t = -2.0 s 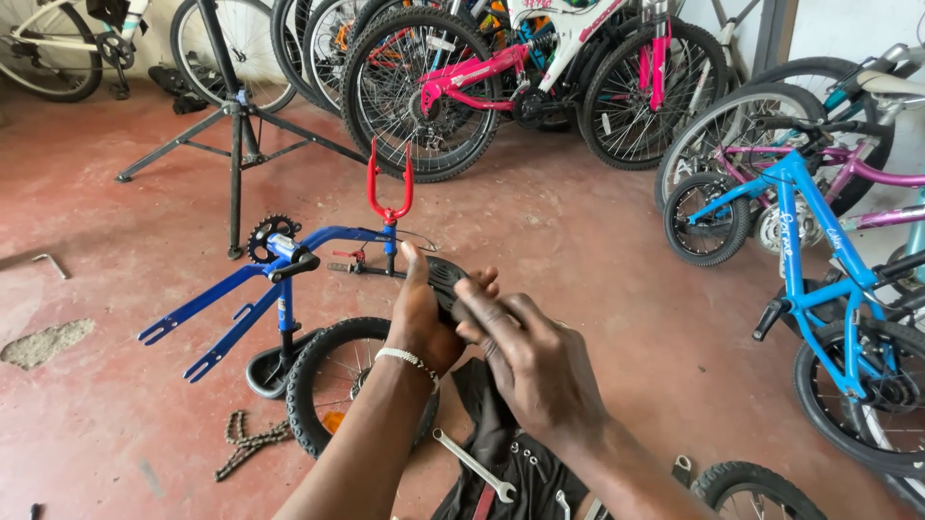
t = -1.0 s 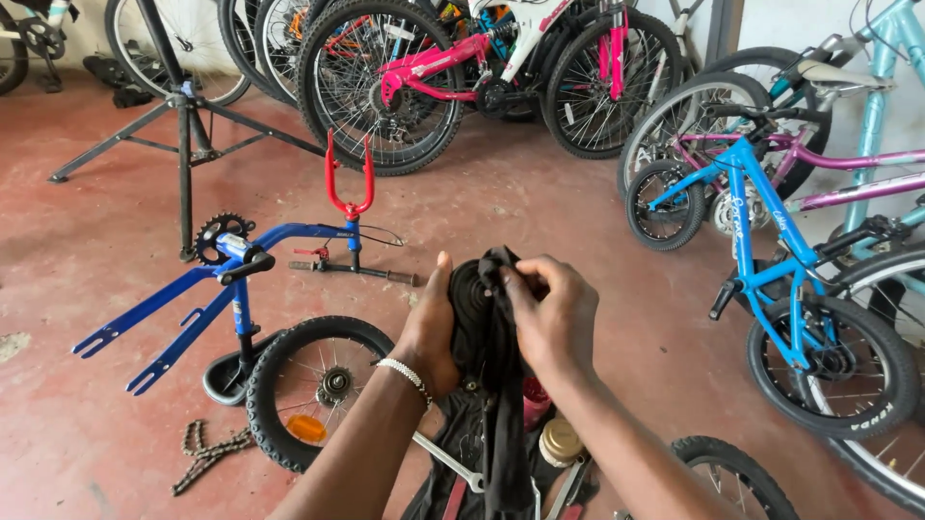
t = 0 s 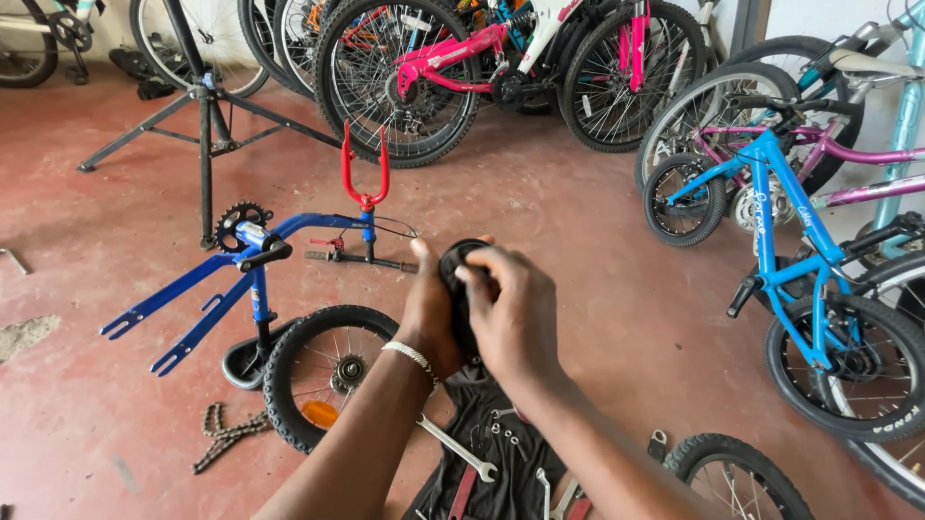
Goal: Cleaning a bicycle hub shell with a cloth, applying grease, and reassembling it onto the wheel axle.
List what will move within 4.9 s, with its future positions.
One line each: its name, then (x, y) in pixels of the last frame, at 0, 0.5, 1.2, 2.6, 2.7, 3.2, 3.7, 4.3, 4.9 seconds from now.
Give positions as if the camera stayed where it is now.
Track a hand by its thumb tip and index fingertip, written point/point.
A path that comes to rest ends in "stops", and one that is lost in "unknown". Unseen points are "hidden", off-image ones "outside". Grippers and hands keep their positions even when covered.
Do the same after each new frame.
black round hub shell with brake arm: (460, 274) (452, 267) (441, 264) (446, 262) (447, 259) (441, 264) (443, 250) hidden hidden
small black cleaning rag: (471, 335) (516, 300) (429, 370) (467, 372) (464, 372) (458, 367) (437, 296) (476, 308) (475, 350)
left hand: (417, 238)/(489, 236) (379, 230)/(461, 220) (386, 221)/(442, 228) (406, 221)/(439, 214) (410, 218)/(442, 213) (387, 217)/(439, 222) (393, 228)/(462, 217) (435, 211)/(473, 244) (437, 211)/(477, 241)
right hand: (462, 272)/(467, 267) (526, 252)/(524, 257) (454, 315)/(436, 315) (450, 320)/(457, 315) (453, 324)/(469, 305) (460, 336)/(471, 309) (442, 311)/(431, 305) (461, 254)/(462, 252) (465, 250)/(483, 279)

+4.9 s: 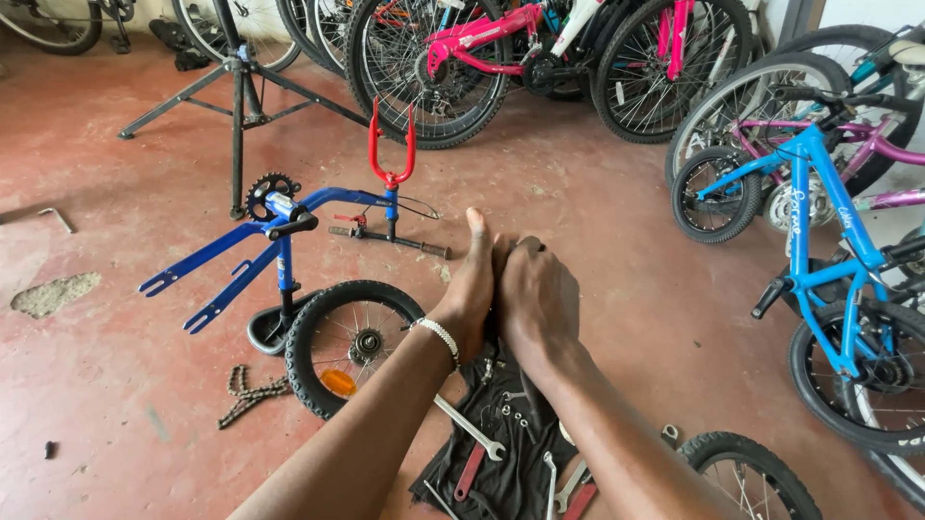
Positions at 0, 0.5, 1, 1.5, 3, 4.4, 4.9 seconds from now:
black round hub shell with brake arm: hidden hidden hidden (519, 311) (494, 318) (511, 266) (455, 270)
small black cleaning rag: (499, 339) (503, 312) (502, 325) (550, 313) (521, 327) (529, 320) (478, 311)
left hand: (470, 197)/(506, 231) (435, 218)/(491, 230) (466, 218)/(536, 250) (532, 248)/(560, 301) (522, 242)/(527, 269) (531, 323)/(491, 247) (479, 260)/(463, 258)
right hand: (493, 238)/(510, 270) (487, 254)/(486, 280) (486, 241)/(513, 261) (587, 215)/(585, 245) (550, 219)/(556, 251) (537, 230)/(506, 265) (497, 285)/(483, 326)

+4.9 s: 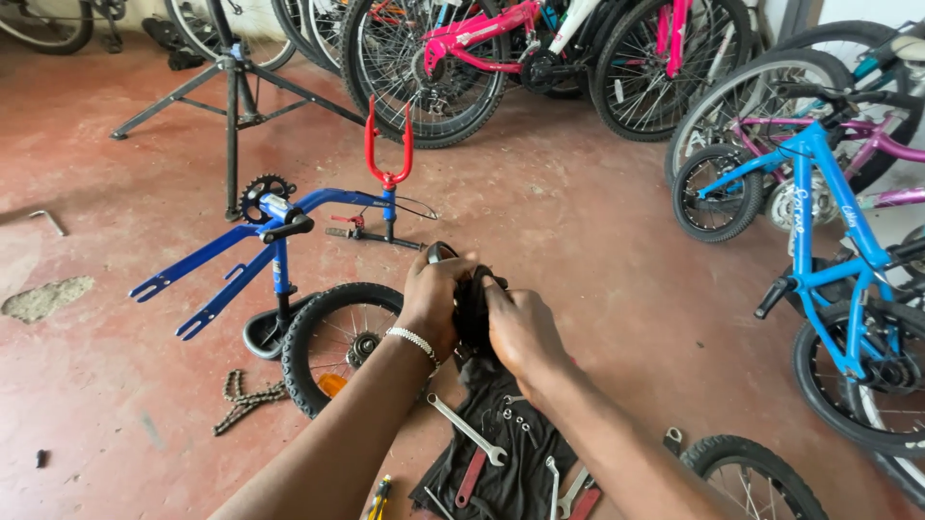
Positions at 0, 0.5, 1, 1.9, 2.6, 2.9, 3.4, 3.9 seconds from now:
black round hub shell with brake arm: (451, 269) (450, 313) (442, 364) (459, 346) (464, 372) stops
small black cleaning rag: (476, 311) (536, 418) (510, 485) (510, 485) (514, 416) (507, 403) (504, 418) (510, 428)
left hand: (476, 258)/(460, 256) (445, 267)/(433, 279) (443, 333)/(430, 354) (440, 358)/(427, 348) (502, 384)/(509, 394) (495, 371)/(507, 376) (504, 384)/(504, 384) (520, 393)/(511, 385)
right hand: (495, 283)/(481, 326) (499, 363)/(513, 378) (538, 396)/(543, 394) (525, 388)/(525, 384) (522, 405)/(528, 383) (521, 393)/(523, 363) (515, 401)/(515, 367) (520, 407)/(519, 377)

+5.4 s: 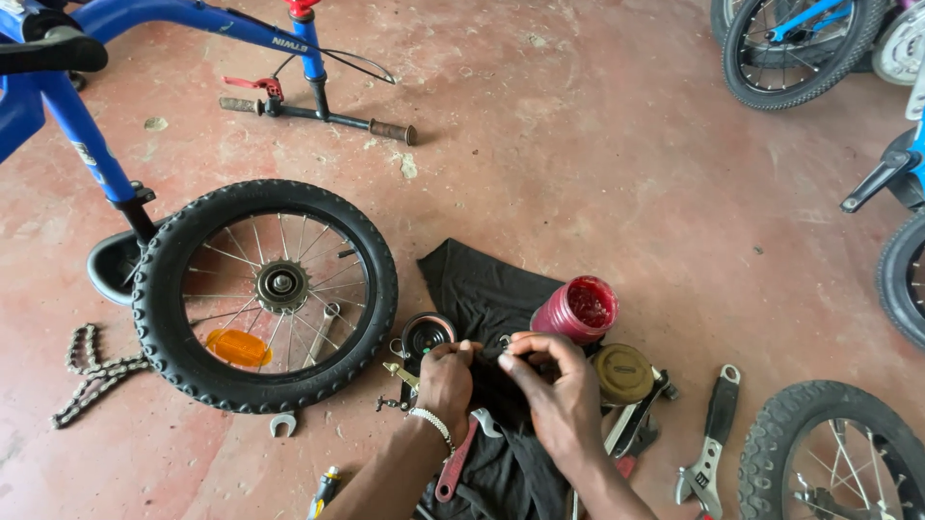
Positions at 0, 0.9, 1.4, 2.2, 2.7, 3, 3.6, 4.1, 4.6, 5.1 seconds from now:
black round hub shell with brake arm: (425, 342) (424, 341) (415, 328) (299, 327) (213, 320) (311, 352) (442, 322) (308, 358) (394, 348) (351, 288)
small black cleaning rag: (502, 397) (507, 470) (507, 470) hidden hidden hidden hidden hidden hidden hidden
small wheel with orange reflector: (272, 292) (272, 292) (272, 292) (272, 292) (272, 292) (285, 294) (282, 286) (244, 263) (241, 252) (277, 300)
left hand: (464, 348)/(482, 347) (438, 374)/(417, 359) (433, 367)/(420, 312) (379, 346)/(392, 335) (294, 324)/(309, 328) (209, 325)/(210, 321) (131, 301)/(225, 299) (255, 248)/(255, 257) (299, 310)/(320, 264) (294, 389)/(327, 349)
right hand: (506, 367)/(511, 356) (516, 356)/(505, 370) (493, 366)/(479, 371) (432, 326)/(428, 325) (365, 314)/(368, 315) (419, 310)/(398, 324) (510, 264)/(454, 292) (412, 288)/(393, 312) (485, 304)/(462, 328) (482, 264)/(457, 282)

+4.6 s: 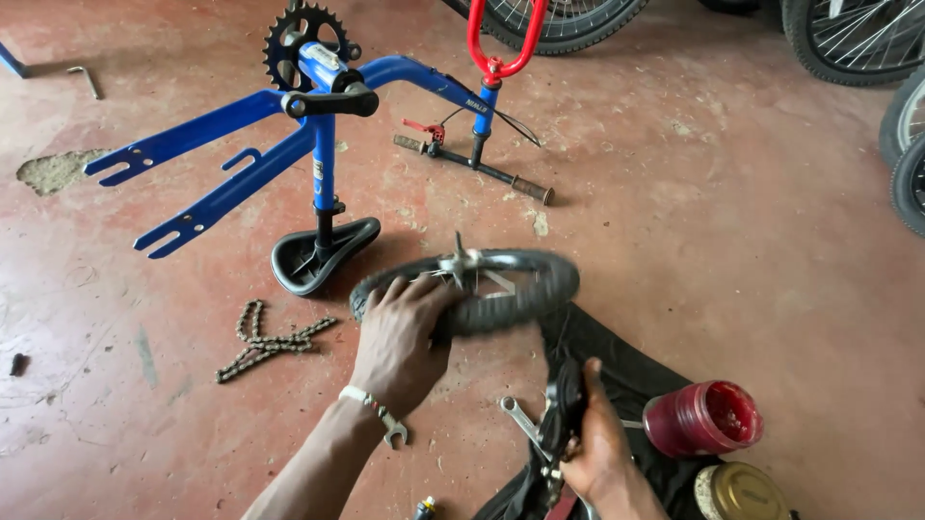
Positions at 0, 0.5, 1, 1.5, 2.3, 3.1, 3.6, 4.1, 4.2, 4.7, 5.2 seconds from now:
black round hub shell with brake arm: (565, 402) (552, 339) (474, 364) (454, 379) (412, 338) (441, 359) (451, 360) stops
small wheel with orange reflector: (465, 289) (452, 328) (427, 352) (427, 352) (427, 352) (427, 352) (427, 352) (427, 352) (427, 352) (443, 357) (440, 359)
small metal axle nut: hidden hidden hidden hidden hidden hidden hidden hidden hidden (508, 397) (479, 368)
left hand: (440, 335)/(468, 297) (409, 404)/(442, 373) (433, 359)/(436, 359) (408, 363)/(418, 361) (363, 333)/(374, 338) (397, 352)/(403, 353) (421, 363)/(410, 354) (436, 383)/(419, 361) (430, 372)/(421, 359) (357, 344)/(338, 328) (368, 438)/(378, 470)
right hand: (593, 364)/(566, 383) (602, 325)/(574, 337) (505, 364)/(490, 370) (483, 365)/(472, 370) (432, 350)/(430, 336) (461, 365)/(461, 346) (471, 367)/(476, 346) (473, 361)/(476, 386) (478, 366)/(479, 383) (517, 394)/(509, 414) (487, 367)/(504, 347)

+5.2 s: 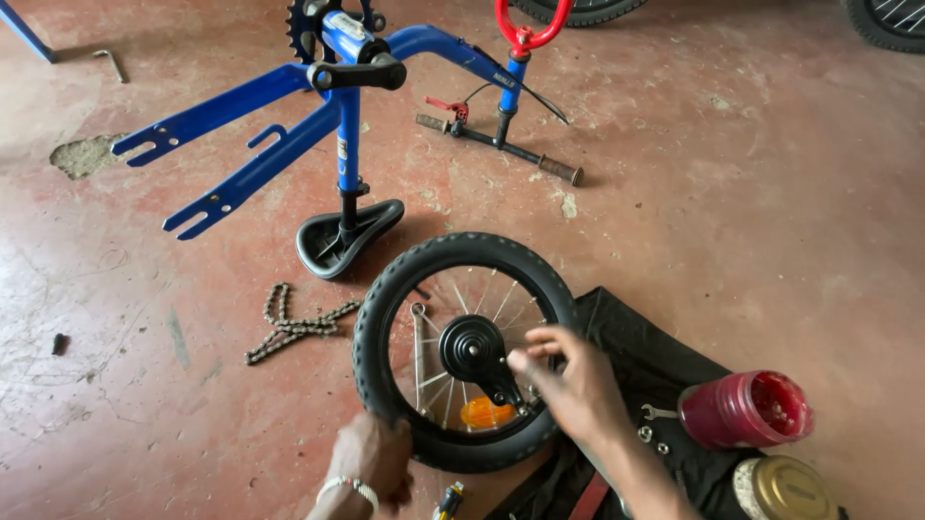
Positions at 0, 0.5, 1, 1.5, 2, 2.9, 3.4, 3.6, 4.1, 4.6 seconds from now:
black round hub shell with brake arm: (473, 351) (485, 347) (496, 346) (493, 337) stops
small metal axle nut: (504, 360) hidden hidden hidden (504, 336) (508, 331) (503, 339) stops
left hand: (392, 429)/(402, 460) (465, 364)/(456, 326) (488, 372)/(468, 331) (499, 370)/(458, 310) (505, 376)/(463, 311) (513, 372)/(462, 310) (519, 371)/(463, 311) (518, 372)/(463, 310) (513, 374)/(463, 309) (512, 367)/(467, 309)
right hand: (514, 359)/(530, 337) (547, 366)/(514, 312) (567, 317)/(562, 310) (539, 324)/(539, 314) (516, 338)/(505, 330) (514, 336)/(500, 325) (513, 352)/(499, 330) (512, 361)/(496, 333) (506, 355)/(506, 336) (490, 347)/(509, 342)

